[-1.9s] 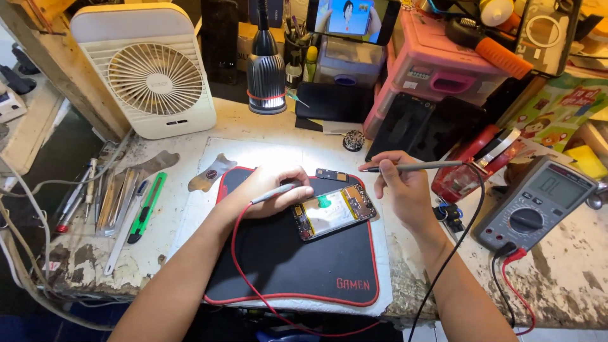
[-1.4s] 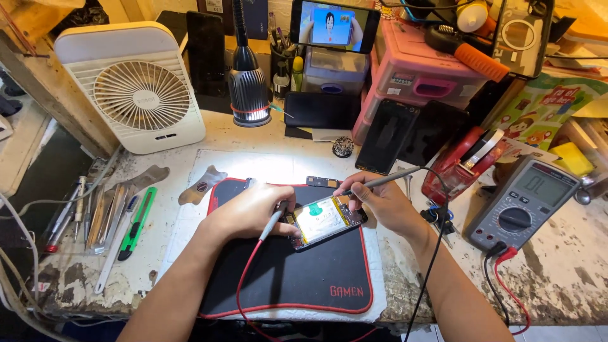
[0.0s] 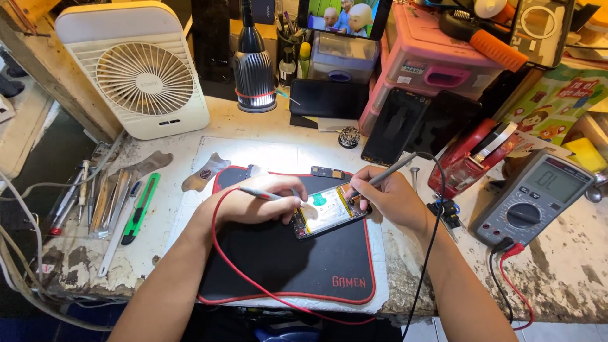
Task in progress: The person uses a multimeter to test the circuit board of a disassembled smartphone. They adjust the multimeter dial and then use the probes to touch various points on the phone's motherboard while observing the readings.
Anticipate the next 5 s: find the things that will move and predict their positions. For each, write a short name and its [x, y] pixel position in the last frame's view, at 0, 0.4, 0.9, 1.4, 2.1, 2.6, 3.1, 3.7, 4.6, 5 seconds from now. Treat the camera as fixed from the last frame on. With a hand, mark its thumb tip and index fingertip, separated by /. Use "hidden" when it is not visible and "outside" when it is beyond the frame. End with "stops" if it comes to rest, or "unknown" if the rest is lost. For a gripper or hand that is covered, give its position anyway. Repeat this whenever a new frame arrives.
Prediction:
left hand: [297, 202]/[303, 206] [290, 221]/[289, 219] [295, 225]/[293, 222] [290, 219]/[290, 217] stops

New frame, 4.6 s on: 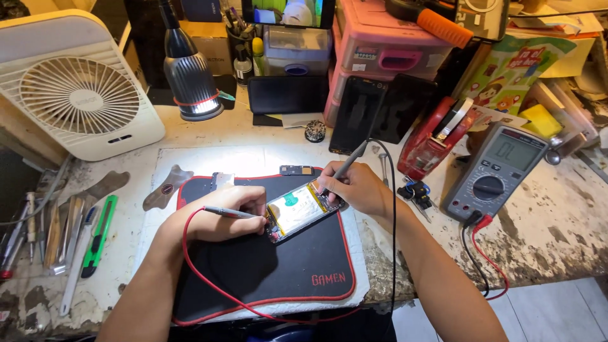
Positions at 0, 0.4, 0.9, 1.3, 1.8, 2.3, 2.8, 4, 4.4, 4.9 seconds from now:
gray multimeter probe with red lead: [231, 213] [230, 212] [230, 212] [230, 212] [231, 212] [231, 212] [231, 212] [226, 202] [235, 201] [208, 187]
gray multimeter probe with black lead: [349, 162] [348, 161] [349, 162] [349, 161] [349, 161] [350, 162] [350, 162] [359, 164] [322, 216] [337, 195]
left hand: [262, 222]/[262, 222] [260, 222]/[262, 222] [261, 222]/[263, 222] [262, 223]/[262, 222] [262, 222]/[264, 222] [259, 223]/[261, 222] [258, 221]/[260, 221] [255, 206]/[257, 205] [267, 200]/[268, 192] [247, 166]/[247, 160]
right hand: [320, 180]/[322, 188] [320, 179]/[322, 188] [321, 178]/[322, 189] [322, 176]/[322, 188] [322, 176]/[322, 188] [322, 177]/[322, 188] [321, 179]/[322, 189] [320, 174]/[316, 175] [282, 208]/[273, 190] [304, 183]/[297, 173]

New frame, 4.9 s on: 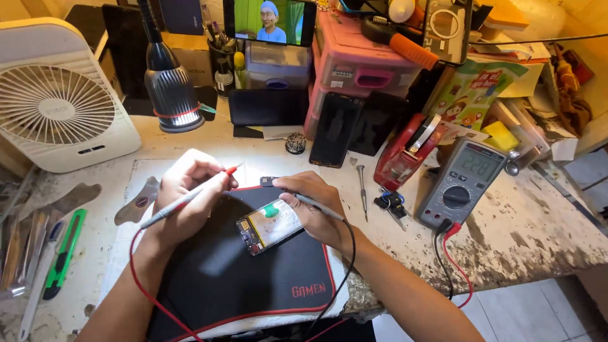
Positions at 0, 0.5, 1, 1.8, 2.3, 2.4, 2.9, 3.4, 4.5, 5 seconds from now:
gray multimeter probe with red lead: [185, 199] [211, 210] [216, 218] [213, 214] [211, 216] [210, 215] [212, 217] [212, 217] [222, 213] [221, 215]
gray multimeter probe with black lead: [316, 205] [316, 208] [308, 218] [297, 229] [299, 232] [298, 230] [300, 228] [301, 227] [303, 245] [287, 223]
left hand: [227, 177]/[227, 171] [234, 189]/[235, 186] [246, 204]/[249, 196] [252, 206]/[253, 202] [251, 206]/[255, 201] [254, 206]/[256, 202] [254, 205]/[258, 199] [253, 204]/[254, 199] [229, 195]/[232, 190] [227, 197]/[230, 192]
right hand: [284, 193]/[277, 184] [288, 190]/[280, 184] [281, 202]/[290, 173] [275, 214]/[270, 177] [276, 215]/[274, 174] [276, 212]/[277, 170] [276, 212]/[282, 163] [274, 212]/[280, 161] [282, 242]/[270, 218] [280, 247]/[279, 200]

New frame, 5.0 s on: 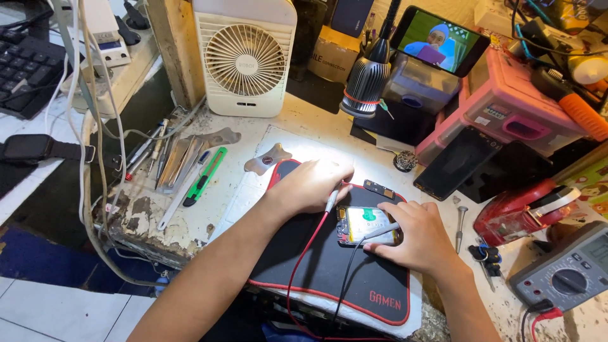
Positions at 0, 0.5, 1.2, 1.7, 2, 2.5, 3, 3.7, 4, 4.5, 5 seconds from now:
disassembled smartphone: [371, 226] [367, 224] [378, 239] [354, 243] stops
gray multimeter probe with red lead: [333, 199] [331, 199] [334, 194] [335, 194] [335, 190] [340, 191] [344, 202] stops
gray multimeter probe with black lead: [382, 231] [381, 231] [386, 226] [384, 251] [417, 237] [445, 230] [434, 229] [430, 229] stops
left hand: [346, 185]/[347, 182] [349, 187]/[348, 185] [353, 200]/[353, 201] [358, 198]/[359, 193] [366, 185]/[371, 186] [365, 193]/[365, 186] [367, 209]/[367, 204] stops
right hand: [368, 249]/[379, 207] [366, 248]/[383, 213] [382, 235]/[395, 234] [375, 234]/[385, 251] [400, 212]/[393, 221] [406, 203]/[394, 208] [396, 213]/[394, 215] [393, 213]/[391, 216] [394, 214]/[392, 216] [397, 215]/[397, 217] [397, 215]/[397, 217]

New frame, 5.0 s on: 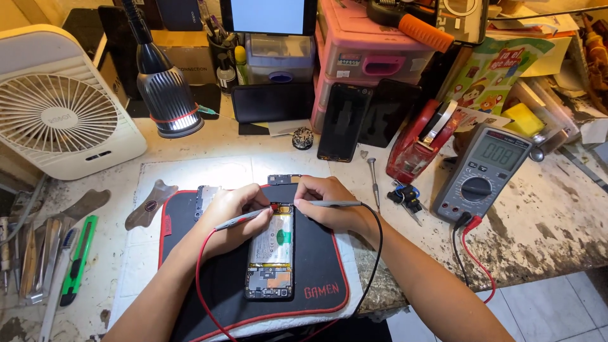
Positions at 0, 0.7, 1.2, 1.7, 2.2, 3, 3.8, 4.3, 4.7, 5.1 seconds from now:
gray multimeter probe with red lead: [242, 219] [239, 222] [239, 224] [239, 223] [234, 221] [248, 229] stops
gray multimeter probe with black lead: [331, 203] [325, 214] [327, 215] [326, 215] [329, 213] [308, 219] [316, 206] stops
left hand: [270, 212]/[269, 207] [269, 213]/[272, 204] [273, 213]/[275, 207] [273, 213]/[274, 208] [270, 211]/[271, 204] [270, 229]/[266, 199] stops
right hand: [299, 202]/[298, 205] [287, 211]/[284, 204] [292, 209]/[288, 205] [292, 210]/[288, 205] [292, 208]/[289, 203] [287, 202]/[288, 205] [292, 201]/[291, 204] [290, 204]/[290, 204] [290, 204]/[286, 201] [292, 202]/[288, 199]

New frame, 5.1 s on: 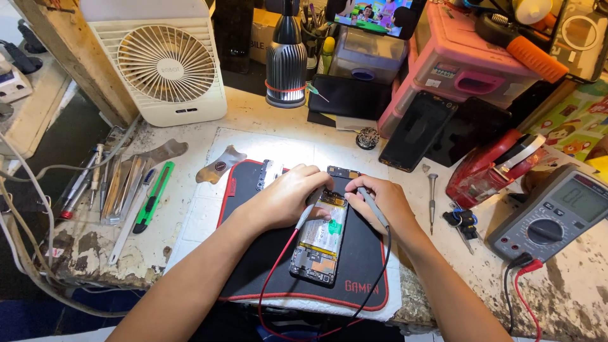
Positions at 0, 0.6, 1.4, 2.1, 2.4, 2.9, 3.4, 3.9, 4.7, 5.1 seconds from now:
gray multimeter probe with red lead: [308, 209] [269, 169] [290, 182] [293, 184] [293, 184] [294, 190] [294, 189] [294, 188] [289, 183] [287, 179]
gray multimeter probe with black lead: [373, 207] [375, 203] [377, 211] [377, 213] [377, 217] [378, 215] [377, 216] [378, 217] [377, 233] [340, 273]
left hand: [329, 218]/[331, 186] [286, 141]/[286, 134] [315, 176]/[317, 167] [311, 178]/[315, 169] [312, 180]/[314, 169] [315, 187]/[317, 179] [315, 186]/[318, 177] [313, 186]/[314, 177] [311, 171]/[307, 170] [303, 165]/[301, 167]
right hand: [351, 196]/[347, 192] [365, 184]/[360, 173] [352, 191]/[348, 181] [355, 193]/[346, 185] [352, 198]/[350, 189] [349, 198]/[342, 188] [349, 198]/[342, 188] [350, 193]/[347, 183] [360, 193]/[347, 181] [314, 240]/[315, 234]

